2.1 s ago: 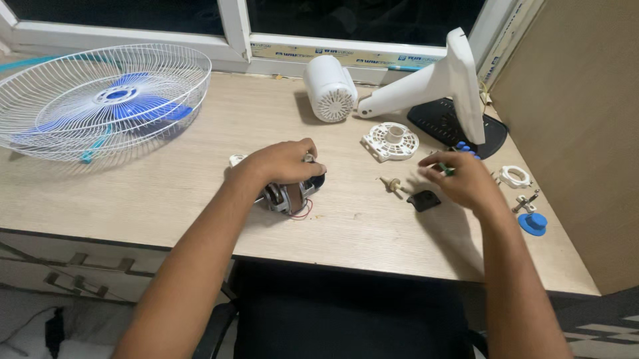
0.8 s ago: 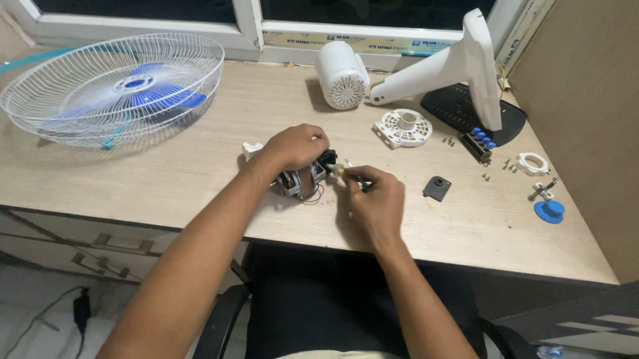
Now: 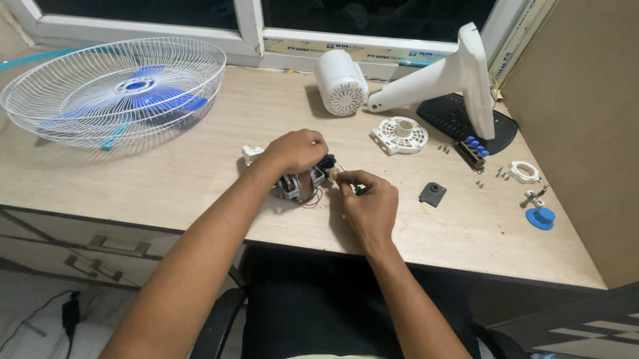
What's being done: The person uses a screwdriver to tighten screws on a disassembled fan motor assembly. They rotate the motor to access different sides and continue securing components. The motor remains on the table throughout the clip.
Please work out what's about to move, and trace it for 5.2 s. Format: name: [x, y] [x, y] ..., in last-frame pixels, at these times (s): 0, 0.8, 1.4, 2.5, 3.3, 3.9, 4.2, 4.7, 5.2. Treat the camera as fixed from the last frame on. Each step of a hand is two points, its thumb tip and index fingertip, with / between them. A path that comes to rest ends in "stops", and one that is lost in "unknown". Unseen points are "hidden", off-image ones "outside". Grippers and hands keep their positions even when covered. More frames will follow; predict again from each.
green-handled screwdriver: [354, 184] [350, 177] [353, 181] [373, 183] [369, 184] [365, 185] [364, 190] [357, 187] [353, 186]
cream plastic gear shaft: [333, 174] [340, 176] [328, 183] [344, 190] [343, 186] [342, 183] [338, 180] [332, 177] [329, 176]
left hand: [321, 151]/[322, 151] [321, 153]/[322, 152] [319, 151]/[320, 150] [320, 152]/[321, 149] [320, 152]/[321, 149] [318, 145]/[318, 145] [316, 142]/[313, 156] stops
right hand: [342, 180]/[338, 173] [340, 169]/[348, 178] [325, 183]/[341, 175] [357, 202]/[360, 196] [345, 204]/[358, 193] [348, 192]/[356, 190] [346, 192]/[350, 189] [338, 185]/[342, 182] [336, 186]/[339, 182]

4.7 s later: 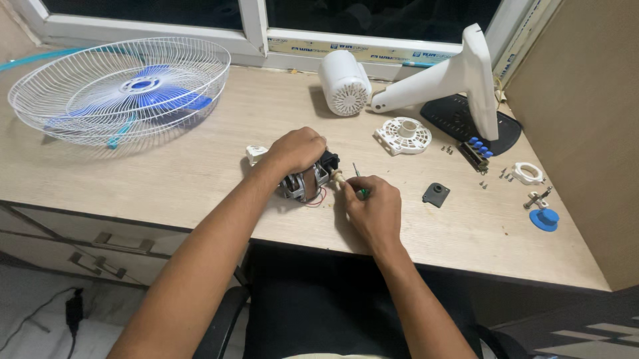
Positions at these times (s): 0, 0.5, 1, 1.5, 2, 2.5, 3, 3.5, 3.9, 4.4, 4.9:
green-handled screwdriver: [361, 187] [358, 186] [351, 178] [353, 179] [349, 180] [348, 179] [349, 180] [362, 172] [365, 190] [365, 190] hidden
cream plastic gear shaft: [337, 177] [334, 176] [329, 171] [329, 171] [328, 167] [327, 164] [329, 167] [330, 168] [330, 170] [331, 170] hidden
black gearbox cover: [435, 194] [435, 194] [435, 194] [435, 194] [435, 194] [435, 194] [435, 194] [435, 194] [446, 185] [459, 173] [334, 160]
left hand: [320, 141]/[317, 156] [319, 145]/[318, 159] [321, 145]/[320, 160] [320, 148]/[324, 151] [315, 146]/[320, 150] [313, 145]/[317, 152] [317, 143]/[324, 146] stops
right hand: [343, 185]/[347, 182] [341, 185]/[344, 182] [336, 177]/[336, 169] [333, 176]/[339, 170] [339, 178]/[336, 167] [332, 179]/[334, 165] [334, 181]/[335, 167] [347, 190]/[354, 180] [401, 190]/[407, 180] [445, 174]/[460, 164] [336, 166]/[344, 161]

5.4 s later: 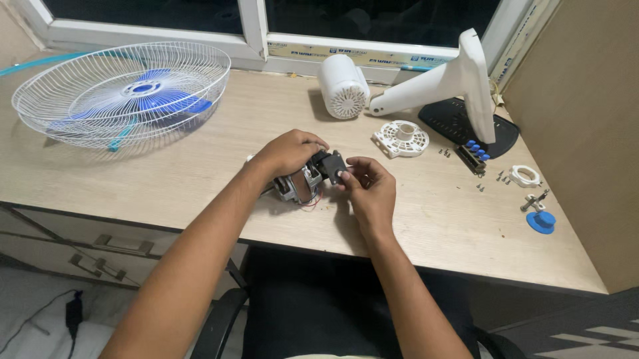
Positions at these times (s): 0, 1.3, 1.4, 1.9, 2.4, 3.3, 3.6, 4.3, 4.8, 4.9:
left hand: [317, 148]/[326, 150] [317, 148]/[324, 150] [316, 148]/[324, 150] [317, 147]/[325, 150] [317, 147]/[325, 150] [326, 166]/[326, 150] [325, 166]/[325, 151] [327, 169]/[322, 159] stops
right hand: [342, 172]/[344, 161] [342, 177]/[344, 167] [342, 177]/[344, 166] [338, 179]/[339, 168] [334, 178]/[337, 172] [337, 178]/[347, 164] [430, 190]/[431, 181] [472, 185]/[482, 191] stops

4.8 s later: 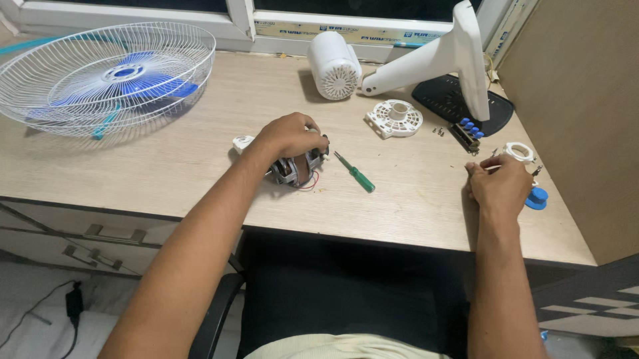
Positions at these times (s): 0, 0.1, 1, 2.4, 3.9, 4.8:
small metal screw: hidden hidden [472, 152] [330, 141] [330, 138] hidden
right hand: [469, 165]/[480, 169] [469, 166]/[477, 170] [468, 156]/[472, 155] [337, 146]/[332, 138] [331, 140]/[332, 137] [361, 136]/[356, 126]

